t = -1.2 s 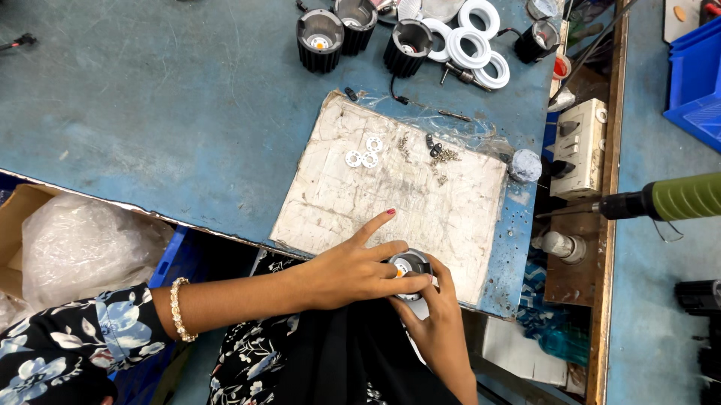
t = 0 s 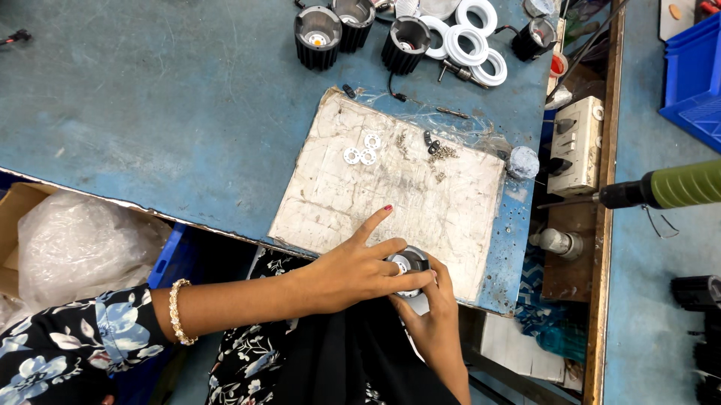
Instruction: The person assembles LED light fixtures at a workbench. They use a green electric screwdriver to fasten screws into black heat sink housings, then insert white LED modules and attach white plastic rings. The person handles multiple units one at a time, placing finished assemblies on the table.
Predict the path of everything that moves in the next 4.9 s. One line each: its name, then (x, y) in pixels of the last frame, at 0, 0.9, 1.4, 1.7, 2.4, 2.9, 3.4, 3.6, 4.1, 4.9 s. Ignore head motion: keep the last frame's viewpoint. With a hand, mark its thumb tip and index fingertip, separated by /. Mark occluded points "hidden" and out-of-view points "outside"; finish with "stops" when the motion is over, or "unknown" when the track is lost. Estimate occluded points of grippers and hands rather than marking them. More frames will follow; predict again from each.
small metal screw: hidden hidden hidden hidden hidden hidden (451, 177) (462, 193) (531, 222) (533, 211)
left hand: (390, 284)/(434, 275) (390, 288)/(434, 282) (392, 294)/(432, 289) (394, 285)/(434, 285) (392, 284)/(435, 280) (390, 286)/(433, 280) (383, 286)/(429, 278) (384, 291)/(429, 279) (381, 294)/(428, 279) (380, 296)/(426, 279)
right hand: (390, 297)/(409, 264) (389, 299)/(405, 272) (394, 300)/(424, 251) (403, 297)/(415, 244) (442, 273)/(435, 233) (443, 185)/(445, 174) (447, 178)/(452, 175) (461, 199)/(462, 189) (528, 225)/(524, 217) (527, 212)/(527, 212)

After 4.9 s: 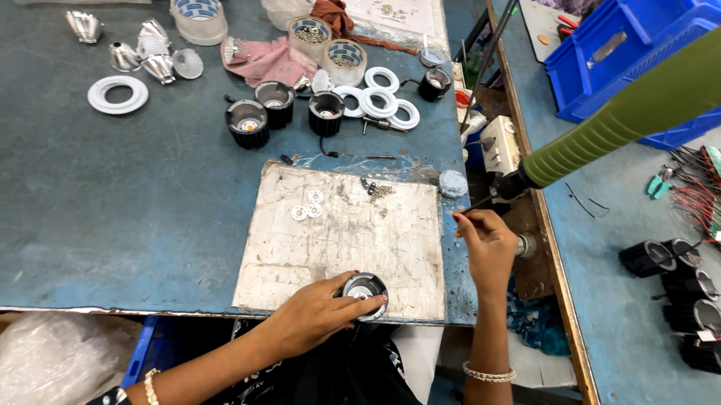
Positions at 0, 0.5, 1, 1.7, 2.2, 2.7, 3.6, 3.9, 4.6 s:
green electric screwdriver: (614, 126) (614, 126) (614, 126) (562, 157) (543, 170) (533, 169) (534, 173) (529, 177) (516, 185)
small metal screw: (456, 214) (445, 221) (444, 229) (444, 229) (431, 239) (412, 246) (412, 246) (413, 245) (410, 255)
left hand: (353, 326)/(385, 296) (352, 326)/(383, 298) (349, 323)/(381, 298) (350, 314)/(385, 294) (360, 339)/(371, 280) (403, 265)/(400, 243) (406, 258)/(404, 253) (407, 258)/(406, 252) (406, 266)/(402, 260)
right hand: (457, 217)/(458, 216) (446, 225)/(452, 218) (571, 173)/(551, 154) (662, 164)/(568, 147) (641, 183)/(556, 164) (638, 177)/(536, 172) (643, 179)/(529, 173) (643, 181)/(528, 174) (649, 206)/(517, 187)

